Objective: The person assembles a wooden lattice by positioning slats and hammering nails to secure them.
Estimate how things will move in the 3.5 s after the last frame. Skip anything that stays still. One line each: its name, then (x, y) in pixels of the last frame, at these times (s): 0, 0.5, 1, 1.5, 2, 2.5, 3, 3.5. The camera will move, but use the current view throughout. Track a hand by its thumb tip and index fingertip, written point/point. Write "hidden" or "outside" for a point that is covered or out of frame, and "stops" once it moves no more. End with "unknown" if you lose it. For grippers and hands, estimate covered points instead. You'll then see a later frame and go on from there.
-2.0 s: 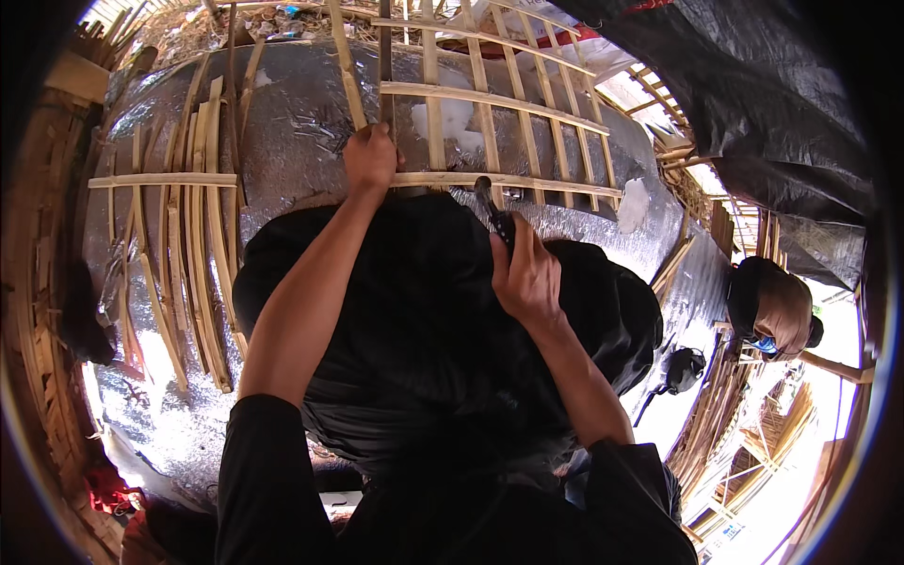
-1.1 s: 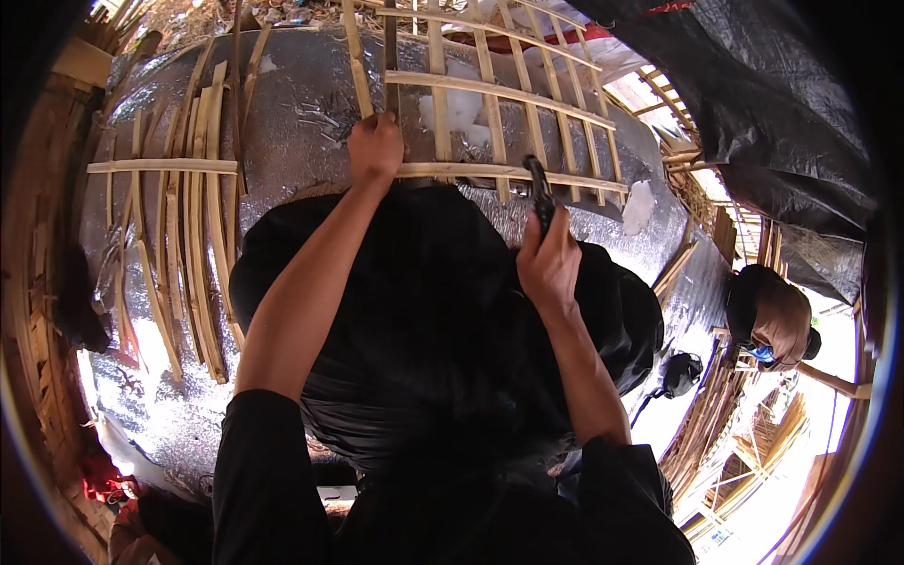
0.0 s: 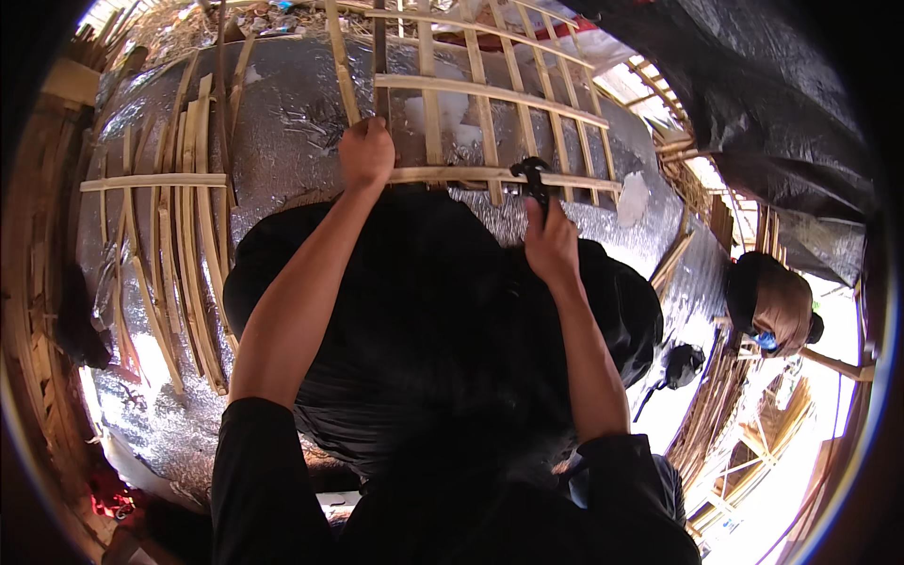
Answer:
black claw hammer: (537, 189) (587, 184) (524, 215) (532, 209) (552, 184) (565, 185) (567, 204) (539, 221)
bamboo slat lattice: (506, 93) (511, 98) (517, 105) (521, 108) (525, 105) (555, 99) (557, 114) (556, 108)
left hand: (378, 115)/(387, 136) (384, 121)/(396, 144) (393, 123)/(398, 145) (392, 118)/(403, 140) (392, 112)/(403, 135) (419, 101)/(430, 126) (443, 123)/(448, 145) (447, 116)/(454, 138)
right hand: (537, 201)/(549, 202) (563, 208)/(560, 218) (517, 233)/(528, 234) (523, 224)/(533, 229) (529, 202)/(556, 196) (551, 197)/(574, 184) (556, 219)/(575, 210) (525, 233)/(531, 241)

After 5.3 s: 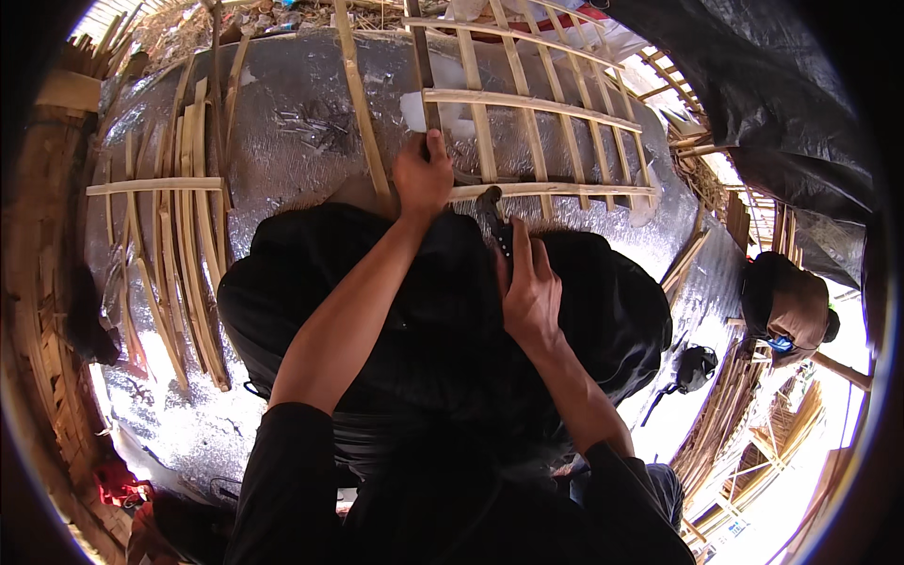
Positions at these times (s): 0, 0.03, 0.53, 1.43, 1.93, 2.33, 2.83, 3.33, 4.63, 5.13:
black claw hammer: (499, 226) (495, 227) (549, 200) (555, 194) (552, 191) (525, 192) (552, 188) (559, 185) (555, 159) (541, 164)
bamboo slat lattice: (541, 103) (540, 99) (540, 94) (553, 98) (558, 92) (554, 92) stops
left hand: (436, 126)/(441, 147) (434, 127)/(439, 147) (440, 117)/(443, 137) (444, 108)/(448, 130) (449, 107)/(448, 128) (455, 114)/(453, 132) (456, 115)/(454, 132) (456, 112)/(451, 131) (451, 109)/(452, 128) (422, 51)/(427, 75)
right hand: (501, 254)/(521, 215) (500, 252)/(520, 213) (543, 226)/(555, 213) (533, 215)/(548, 206) (523, 216)/(545, 202) (523, 209)/(544, 201) (540, 203)/(555, 204) (546, 197)/(556, 195) (530, 173)/(560, 164) (518, 178)/(550, 174)

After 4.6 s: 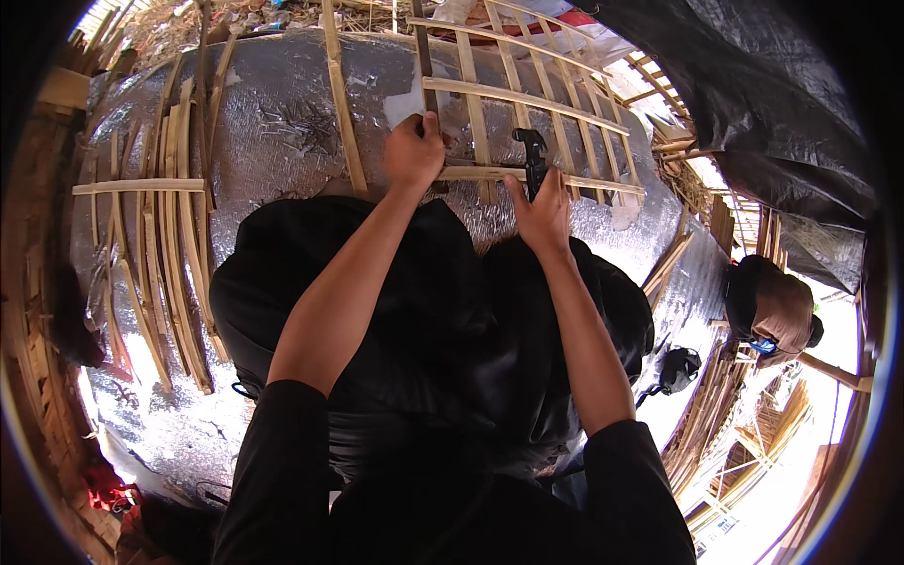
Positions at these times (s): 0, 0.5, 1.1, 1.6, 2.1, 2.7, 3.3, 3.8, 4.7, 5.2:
black claw hammer: (535, 164) (521, 168) (529, 170) (578, 146) (571, 163) (572, 170) (504, 169) (592, 150) (647, 189) (644, 193)
bamboo slat lattice: (535, 100) (532, 98) (539, 99) (570, 95) (561, 117) (554, 120) (550, 121) (551, 121) (590, 137) (589, 146)
left hand: (432, 113)/(433, 132) (406, 54)/(410, 79) (422, 60)/(427, 81) (471, 49)/(462, 58) (473, 209)/(466, 189) (548, 211)/(548, 174) (542, 207)/(549, 182) (556, 216)/(549, 174) (570, 224)/(573, 198) (572, 227)/(573, 210)
right hand: (510, 178)/(541, 169) (499, 183)/(530, 178) (525, 177)/(552, 160) (569, 170)/(586, 158) (570, 184)/(584, 170) (554, 185)/(566, 179) (503, 186)/(514, 167) (574, 162)/(589, 165) (625, 200)/(629, 201) (628, 207)/(634, 208)

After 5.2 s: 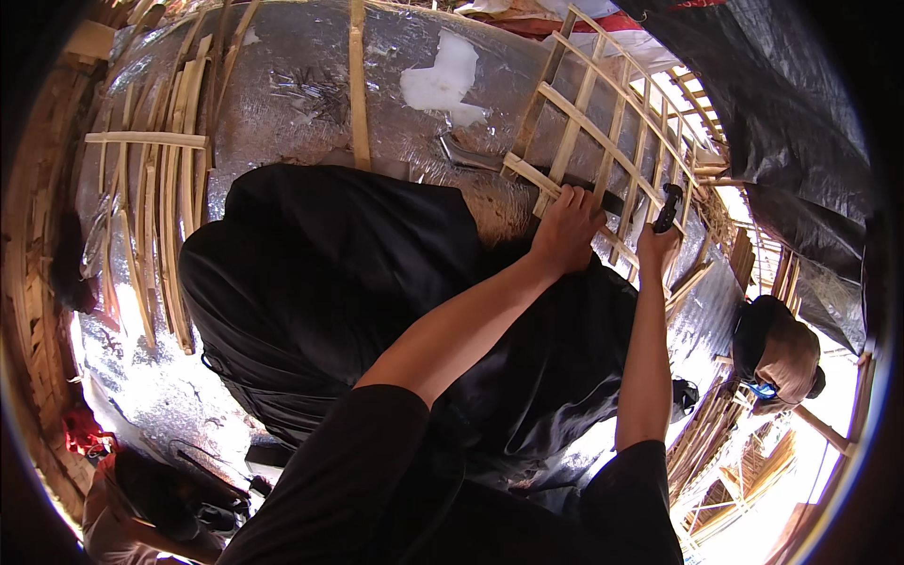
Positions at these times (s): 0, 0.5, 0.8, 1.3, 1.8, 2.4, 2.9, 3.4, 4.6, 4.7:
black claw hammer: (667, 212) (555, 172) (563, 196) (545, 189) (534, 177) (563, 187) (565, 171) (591, 178) (612, 210) (620, 213)
left hand: (587, 236)/(590, 218) (594, 231)/(600, 207) (567, 200)/(587, 193) (568, 192)/(583, 188) (583, 211)/(594, 192) (581, 209)/(599, 201) (564, 203)/(582, 191) (569, 207)/(572, 186) (505, 107)/(474, 92) (505, 106)/(473, 90)
right hand: (648, 224)/(655, 226) (569, 190)/(575, 170) (561, 217)/(574, 198) (547, 210)/(564, 183) (558, 196)/(554, 146) (568, 205)/(578, 158) (564, 199)/(573, 152) (588, 200)/(602, 156) (600, 225)/(614, 225) (606, 230)/(618, 226)

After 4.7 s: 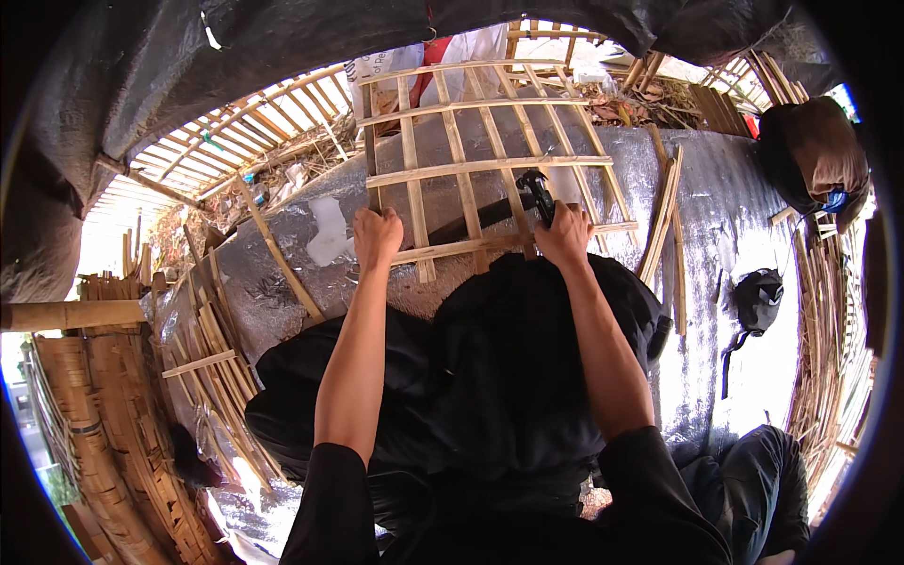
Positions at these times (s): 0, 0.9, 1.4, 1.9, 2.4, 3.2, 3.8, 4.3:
black claw hammer: (542, 199) (352, 353) (453, 220) (467, 223) (446, 235) (460, 232) (450, 236) (467, 232)
bamboo slat lattice: (484, 158) (298, 309) (305, 310) (306, 277) (312, 249) (335, 248) stops
dark curved machete: (473, 222) (473, 222) (450, 233) (495, 229) (471, 234) stops
left hand: (386, 209)/(365, 214) (222, 394)/(219, 398) (218, 403)/(220, 412) (208, 377)/(216, 389) (213, 320)/(212, 330) (228, 305)/(223, 316) stops
right hand: (540, 224)/(553, 210) (368, 376)/(372, 353) (455, 239)/(451, 212) (471, 236)/(475, 214) (427, 261)/(431, 258) (449, 253)/(463, 245) (444, 250)/(460, 239) (457, 233)/(454, 248)

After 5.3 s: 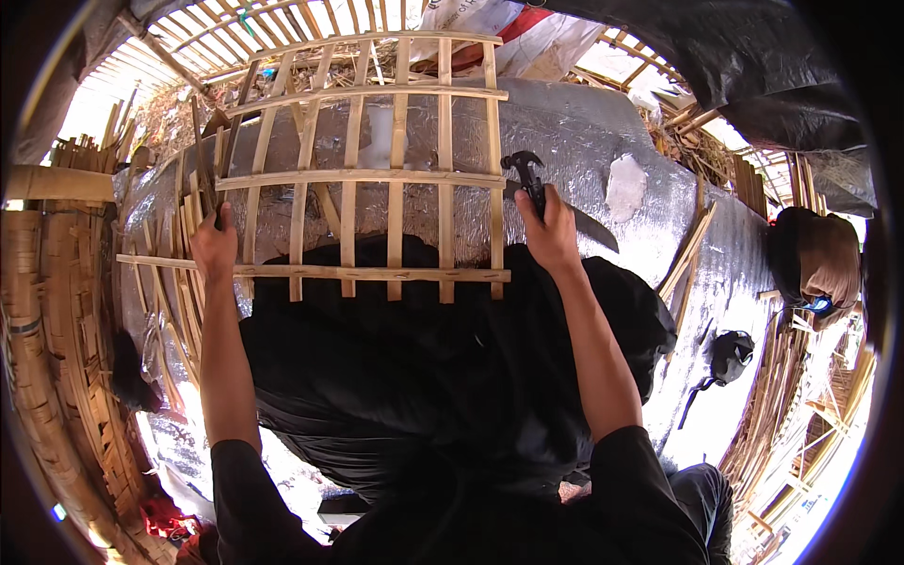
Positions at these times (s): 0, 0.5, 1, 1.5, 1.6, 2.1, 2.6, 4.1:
black claw hammer: (533, 185) (548, 204) (550, 191) (538, 184) (560, 184) (525, 179) (519, 170) (530, 180)
left hand: (228, 202)/(219, 209) (241, 199)/(227, 207) (232, 202)/(222, 209) (241, 199)/(229, 206) (238, 201)/(226, 209) (224, 201)/(211, 206) (223, 204)/(206, 209) (476, 194)/(472, 179)
right hand: (522, 196)/(540, 199) (540, 217)/(548, 219) (532, 198)/(535, 212) (533, 192)/(539, 206) (541, 191)/(543, 206) (501, 194)/(520, 185) (496, 189)/(512, 171) (512, 193)/(527, 194)

